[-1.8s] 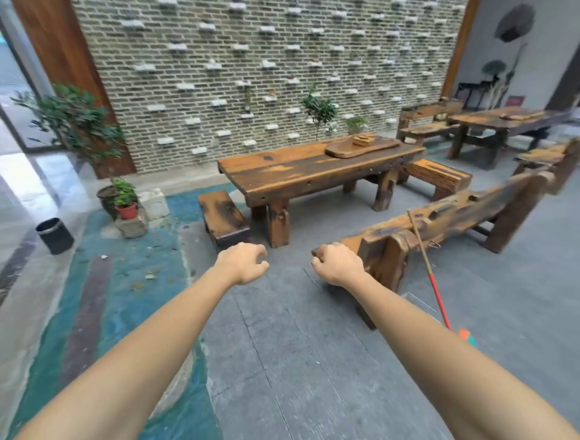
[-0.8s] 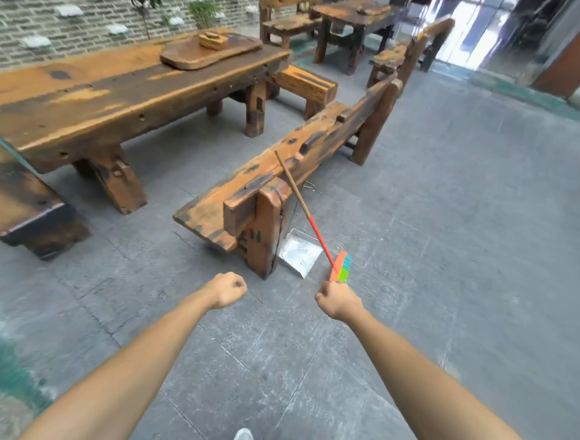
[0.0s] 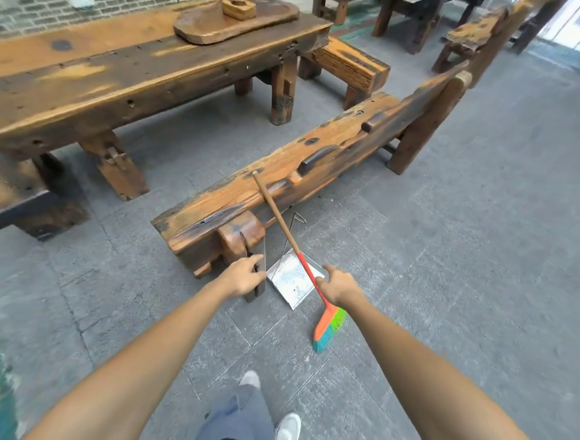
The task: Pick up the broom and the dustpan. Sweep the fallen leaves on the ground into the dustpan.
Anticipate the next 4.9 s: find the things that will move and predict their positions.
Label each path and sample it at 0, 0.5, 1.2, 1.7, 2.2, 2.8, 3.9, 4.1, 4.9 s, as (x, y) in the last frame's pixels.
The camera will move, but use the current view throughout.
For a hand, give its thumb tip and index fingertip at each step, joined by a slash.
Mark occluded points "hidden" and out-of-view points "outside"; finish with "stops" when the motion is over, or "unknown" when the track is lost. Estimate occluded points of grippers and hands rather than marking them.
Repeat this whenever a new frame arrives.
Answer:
broom with orange head and wooden handle: (304, 263) (304, 263) (319, 264) (347, 267) (361, 276) (374, 267) (395, 303) (393, 323) (238, 335)
metal dustpan with wire handle: (294, 277) (294, 277) (294, 277) (299, 270) (297, 272) (294, 276) (318, 327) (311, 350) (196, 410)
left hand: (265, 272)/(261, 254) (284, 212)/(266, 210) (309, 221)/(316, 210) (301, 218)/(305, 210) (297, 223)/(298, 226) (314, 233)/(313, 237) (352, 327)/(361, 347) (348, 370)/(361, 406) outside
right hand: (317, 277)/(324, 267) (307, 223)/(304, 225) (315, 232)/(310, 239) (346, 232)/(340, 238) (365, 246)/(357, 249) (385, 252)/(386, 251) (425, 308)/(430, 315) (432, 340)/(435, 344) (244, 348)/(256, 350)

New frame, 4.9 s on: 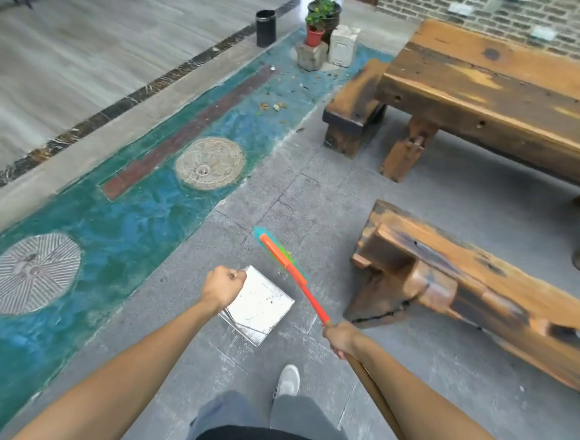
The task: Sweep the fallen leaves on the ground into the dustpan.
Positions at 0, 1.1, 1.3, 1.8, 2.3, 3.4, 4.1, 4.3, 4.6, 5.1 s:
broom with orange head and wooden handle: (324, 319) (293, 100) (292, 74) (279, 35) (280, 22) outside outside outside outside outside
metal dustpan with wire handle: (256, 305) (239, 76) (241, 52) (231, 15) outside outside outside outside outside outside
left hand: (239, 275)/(229, 286) (231, 63)/(224, 61) (230, 42)/(225, 37) (222, 12)/(217, 6) outside outside outside outside outside outside
right hand: (326, 332)/(328, 345) (294, 106)/(295, 109) (293, 80)/(294, 82) (280, 41)/(280, 39) (281, 25)/(280, 28) outside outside outside outside outside/(283, 1)

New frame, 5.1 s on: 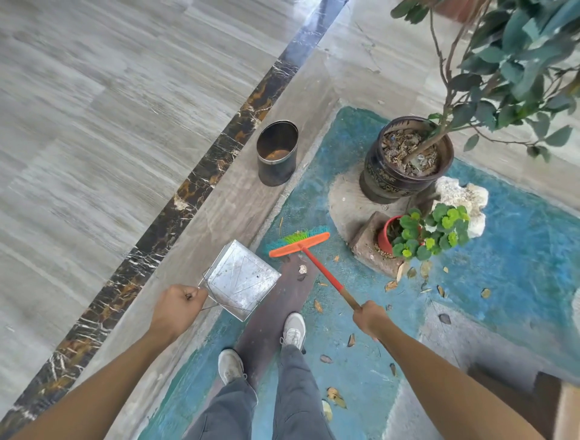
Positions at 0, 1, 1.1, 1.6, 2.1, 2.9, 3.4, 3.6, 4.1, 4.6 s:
broom with orange head and wooden handle: (337, 286) (321, 304) (318, 288) (310, 276) (340, 327) (365, 359) (370, 427) outside outside outside
metal dustpan with wire handle: (240, 280) (194, 371) (198, 364) (230, 328) (249, 354) (251, 411) outside outside outside outside
dry fallen leaves: (349, 327) (349, 327) (349, 327) (349, 327) (349, 327) (349, 327) outside outside outside outside
left hand: (201, 292)/(183, 308) (154, 364)/(132, 398) (162, 358)/(141, 390) (189, 335)/(175, 363) (210, 345)/(197, 369) (199, 404)/(183, 439) outside outside outside outside
right hand: (359, 314)/(366, 317) (334, 330)/(338, 346) (331, 312)/(336, 325) (325, 298)/(328, 299) (365, 361)/(367, 366) (404, 390)/(409, 390) outside outside outside outside

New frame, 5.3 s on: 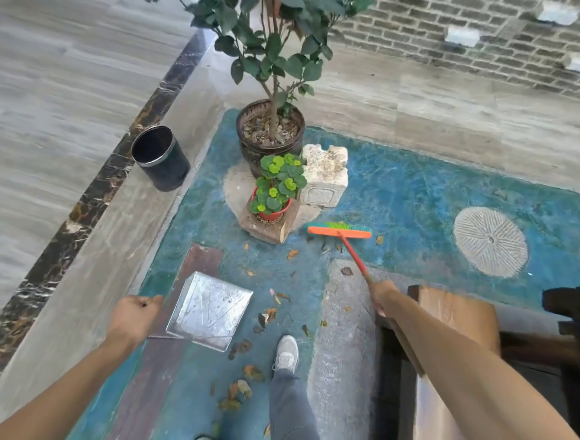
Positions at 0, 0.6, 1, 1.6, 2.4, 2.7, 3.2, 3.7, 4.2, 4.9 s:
broom with orange head and wooden handle: (362, 269) (347, 247) (342, 286) (301, 316) (247, 281) (267, 302) (292, 342) (282, 293) (290, 338) (300, 314)
metal dustpan with wire handle: (209, 310) (237, 272) (220, 286) (186, 309) (133, 342) (135, 349) (154, 361) (166, 351) (162, 359) (145, 393)
dry fallen leaves: (266, 319) (276, 292) (267, 303) (251, 322) (236, 321) (237, 325) (238, 341) (239, 334) (245, 332) (257, 330)
left hand: (156, 303)/(141, 314) (188, 284)/(180, 290) (177, 289)/(167, 294) (143, 308)/(125, 320) (85, 359)/(62, 380) (95, 362)/(73, 384) (119, 359)/(95, 376) (134, 354)/(113, 369) (137, 360)/(115, 375) (120, 365)/(89, 383)
right hand: (376, 291)/(376, 296) (357, 270)/(357, 273) (355, 314)/(362, 318) (319, 349)/(323, 353) (268, 293)/(273, 294) (293, 314)/(298, 317) (322, 367)/(329, 374) (291, 305)/(304, 315) (314, 362)/(322, 362) (331, 350)/(332, 365)

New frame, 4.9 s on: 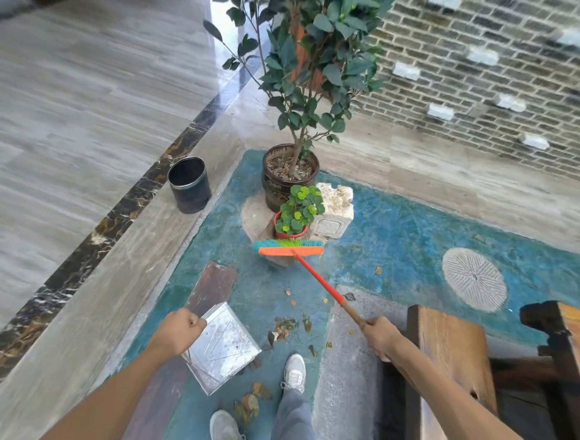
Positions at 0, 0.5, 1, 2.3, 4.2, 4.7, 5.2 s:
broom with orange head and wooden handle: (338, 298) (335, 306) (379, 283) (378, 301) hidden (385, 318) (365, 271)
metal dustpan with wire handle: (220, 347) (209, 339) (210, 338) (252, 331) (319, 270) (317, 286) (309, 277)
dry fallen leaves: (279, 336) (279, 336) (279, 336) (279, 336) (279, 336) (304, 331) (321, 305)
left hand: (198, 326)/(184, 331) (180, 323)/(165, 329) (192, 320)/(180, 326) (227, 312)/(218, 316) (300, 253)/(298, 264) (299, 268)/(304, 277) (283, 269)/(286, 275)
right hand: (364, 324)/(364, 338) (368, 335)/(369, 347) (402, 310)/(405, 323) (400, 329)/(404, 344) unknown

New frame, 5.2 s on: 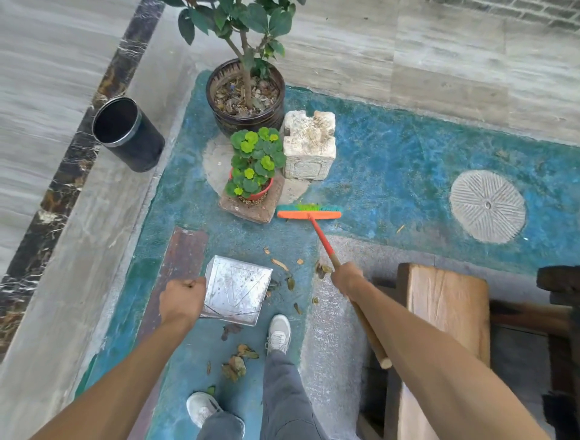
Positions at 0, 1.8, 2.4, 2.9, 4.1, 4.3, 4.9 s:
broom with orange head and wooden handle: (330, 252) (372, 291) (299, 361) (295, 354) (268, 416) (283, 411) (243, 438)
metal dustpan with wire handle: (236, 290) (289, 260) (157, 348) (103, 374) (113, 395) (100, 409) (88, 427)
dry fallen leaves: (265, 304) (265, 304) (226, 334) (222, 334) (205, 379) (200, 383) (181, 395)
left hand: (197, 283)/(194, 300) (265, 256)/(255, 267) (128, 326)/(104, 349) (73, 355)/(55, 385) (75, 385)/(55, 403) (61, 396)/(41, 421) (34, 437)/outside
right hand: (337, 274)/(340, 275) (367, 323)/(378, 327) (308, 382)/(309, 422) (295, 380)/(302, 387) outside outside outside

